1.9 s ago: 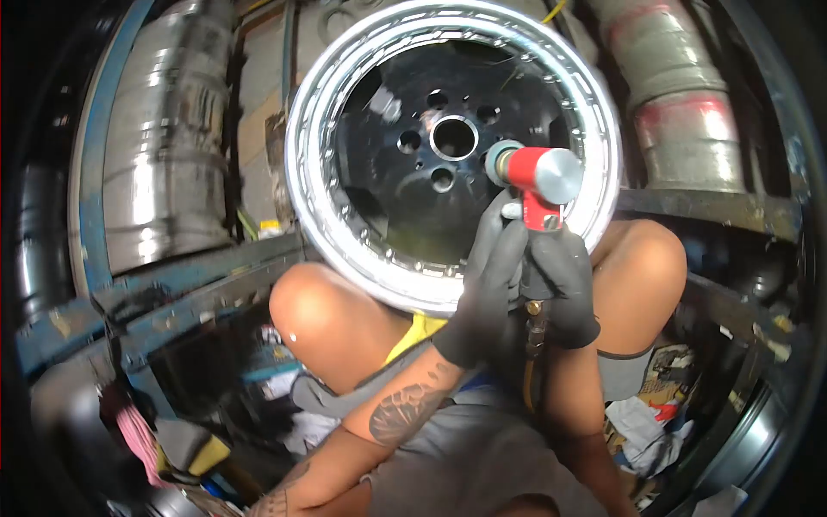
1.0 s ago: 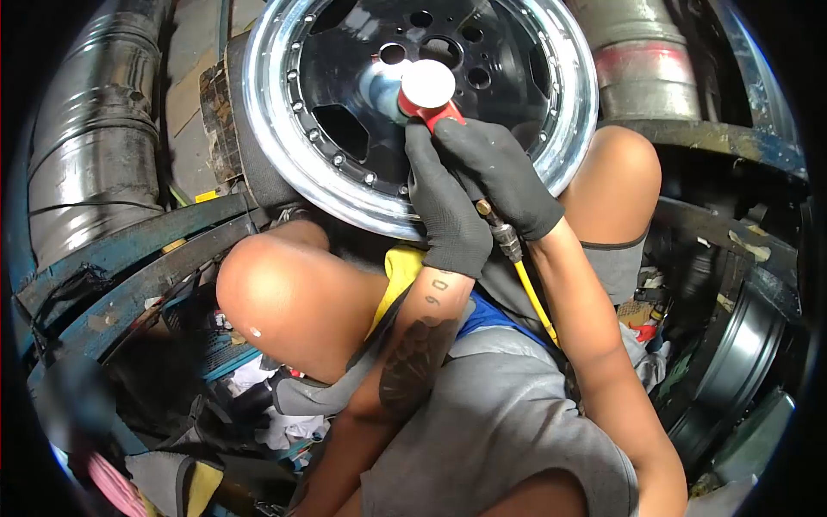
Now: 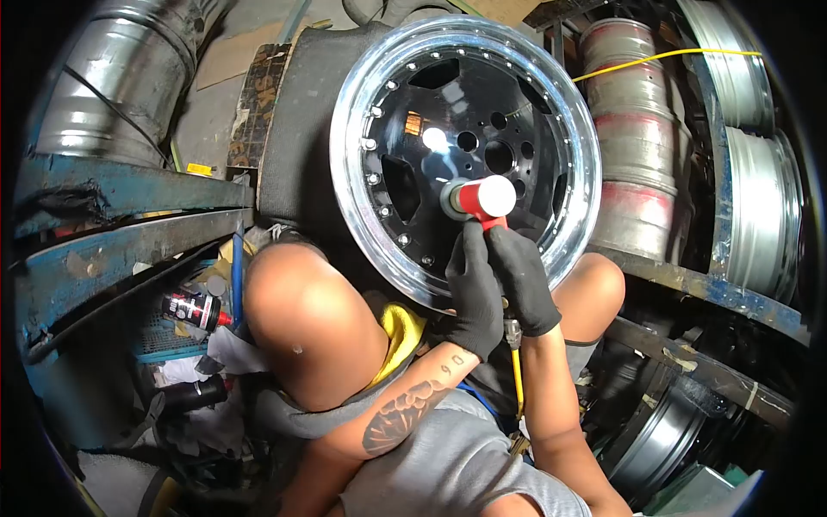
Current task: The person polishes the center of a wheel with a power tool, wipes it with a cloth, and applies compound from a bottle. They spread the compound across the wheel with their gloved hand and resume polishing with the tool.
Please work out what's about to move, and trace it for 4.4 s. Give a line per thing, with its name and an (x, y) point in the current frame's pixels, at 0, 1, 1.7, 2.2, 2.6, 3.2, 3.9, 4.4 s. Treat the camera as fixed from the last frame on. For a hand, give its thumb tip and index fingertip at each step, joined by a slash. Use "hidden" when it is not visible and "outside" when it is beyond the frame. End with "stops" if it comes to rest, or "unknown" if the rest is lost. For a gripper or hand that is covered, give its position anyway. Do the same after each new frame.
red air polisher: (485, 200) (477, 165) (479, 154) (579, 355) (506, 426) (496, 410) stops
blue-gray sanding pad: (452, 198) (448, 169) (447, 159) (545, 310) (485, 390) (478, 381) stops
left hand: (466, 221)/(489, 218) (456, 188)/(477, 190) (467, 185)/(494, 188) (573, 405)/(551, 388) (480, 387)/(458, 366) (451, 154)/(437, 80) (461, 159)/(444, 92) (486, 217)/(482, 149)
right hand: (492, 233)/(475, 238) (487, 194)/(467, 211) (496, 200)/(480, 206) (582, 411)/(581, 376) (531, 456)/(531, 436) (616, 262)/(610, 241) (592, 206)/(589, 187) (598, 235)/(595, 214)

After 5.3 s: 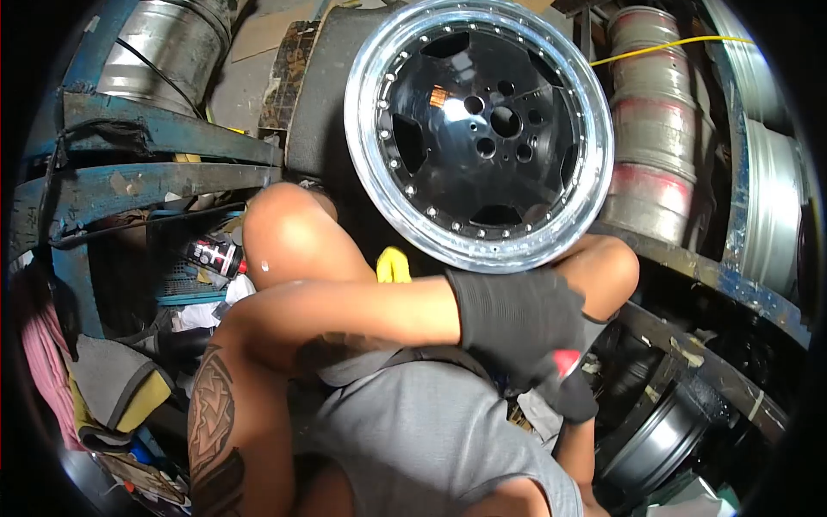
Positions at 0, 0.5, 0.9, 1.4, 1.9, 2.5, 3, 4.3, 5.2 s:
red air polisher: (563, 363) (511, 150) (485, 140) (551, 179) (513, 394) (547, 400) (547, 400) (603, 416) (586, 393)
blue-gray sanding pad: (480, 241) (472, 150) (452, 155) (475, 270) (487, 363) (511, 373) (511, 373) (322, 365) hidden
left hand: (554, 360)/(546, 341) (554, 201)/(539, 143) (535, 188)/(511, 141) (565, 197)/(561, 158) (424, 23)/(405, 13) (375, 55)/(353, 43) (372, 111)/(346, 112) (271, 328)/(280, 308) (194, 276)/(181, 290)
right hand: (527, 382)/(531, 354) (518, 188)/(514, 172) (498, 193)/(498, 175) (534, 216)/(539, 217) (512, 411)/(520, 390) (573, 218)/(565, 217) (639, 172)/(631, 165) (597, 390)/(594, 347) (548, 336)/(537, 316)

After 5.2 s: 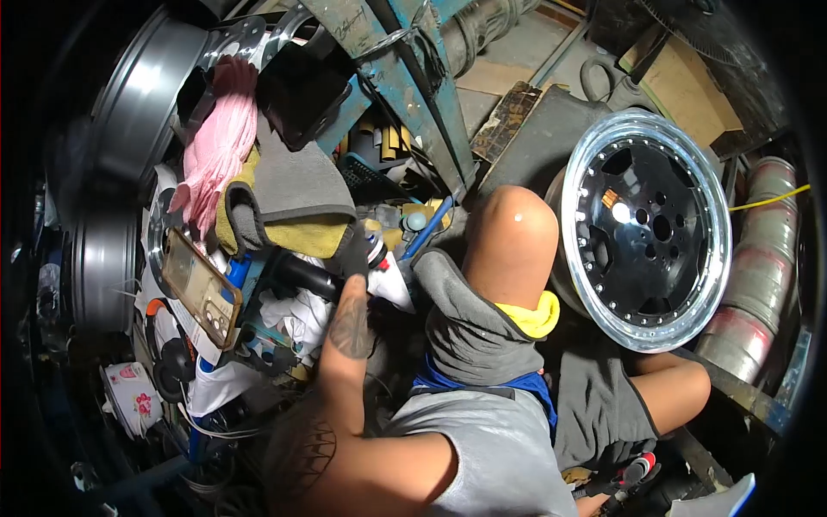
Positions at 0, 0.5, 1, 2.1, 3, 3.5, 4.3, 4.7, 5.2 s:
red air polisher: (637, 469) (637, 468) (633, 469) (634, 452) (600, 440) (597, 441) (601, 432) (596, 431) (595, 435)
left hand: (358, 222)/(334, 226) (372, 226)/(362, 212) (377, 229)/(375, 213) (357, 250)/(353, 245) (470, 395)/(471, 380) (424, 425)/(415, 412) (573, 450)/(584, 445) (557, 511)/(561, 507) (478, 422)/(478, 414)
right hand: (632, 403)/(625, 392) (629, 397)/(619, 390) (629, 398)/(616, 394) (646, 457)/(632, 443) (599, 444)/(605, 439) (600, 443)/(604, 439) (597, 432)/(605, 426) (598, 436)/(607, 431) (584, 443)/(602, 435)

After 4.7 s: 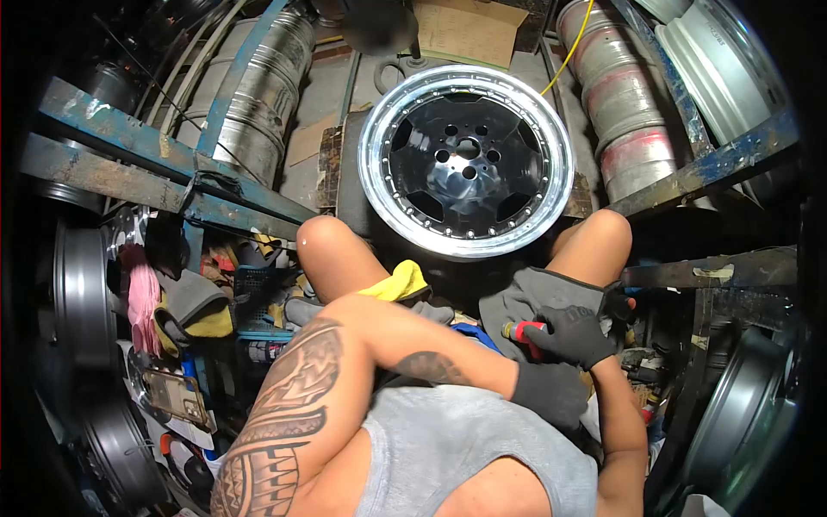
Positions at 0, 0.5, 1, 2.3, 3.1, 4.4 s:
red air polisher: (527, 332) (524, 337) (576, 351) (510, 290) (490, 291) (483, 299)
pale yellow polishing pad: hidden hidden (399, 276) (462, 276) stops
left hand: (555, 420)/(556, 413) (398, 386)/(399, 381) (404, 262)/(416, 252) (444, 262)/(472, 262) (448, 261)/(469, 253) (421, 259)/(455, 258)
right hand: (529, 334)/(544, 325) (521, 349)/(537, 331) (555, 364)/(568, 342) (490, 315)/(511, 266) (468, 321)/(496, 268) (460, 323)/(488, 275)

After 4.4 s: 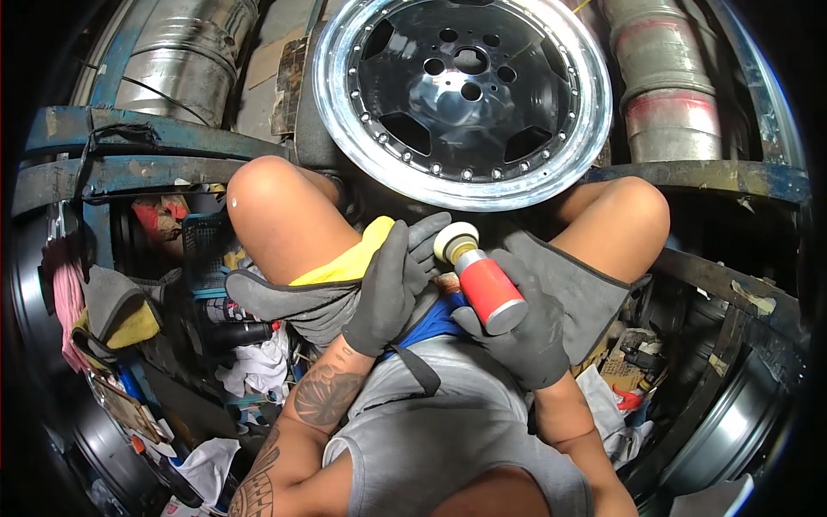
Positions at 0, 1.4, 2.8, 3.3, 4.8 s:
red air polisher: (487, 290) (502, 287) (655, 339) (694, 313) (528, 350)
black compound bottle with red cap: (231, 314) (231, 314) (222, 315) (253, 335) (289, 85)
pale yellow polishing pad: (455, 240) (460, 239) (684, 281) (699, 270) (491, 332)
left hand: (394, 220)/(447, 216) (442, 263)/(429, 216) (221, 296)/(229, 291) (219, 344)/(241, 320) (227, 70)/(274, 46)
right hand: (450, 320)/(498, 255) (463, 308)/(492, 260) (649, 318)/(674, 306) (675, 308)/(702, 301) (414, 199)/(430, 145)

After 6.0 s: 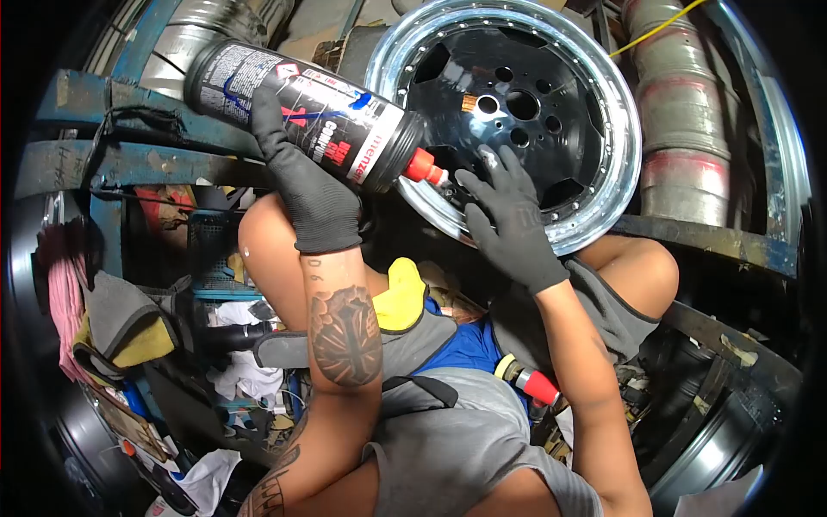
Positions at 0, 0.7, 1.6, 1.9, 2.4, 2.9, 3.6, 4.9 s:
black compound bottle with red cap: (310, 116) (313, 122) (343, 114) (342, 108) (335, 114) (238, 178) (260, 161) (278, 137)
left hand: (261, 104)/(273, 81) (245, 108)/(288, 83) (280, 94)/(314, 76) (290, 90)/(332, 69) (276, 93)/(316, 73) (200, 172)/(262, 113) (193, 188)/(268, 107) (210, 158)/(265, 96)
right hand: (472, 211)/(464, 175) (457, 198)/(443, 174) (455, 201)/(443, 178) (454, 210)/(447, 195) (477, 185)/(471, 162) (438, 176)/(424, 154) (432, 175)/(423, 153) (563, 110)/(536, 84)

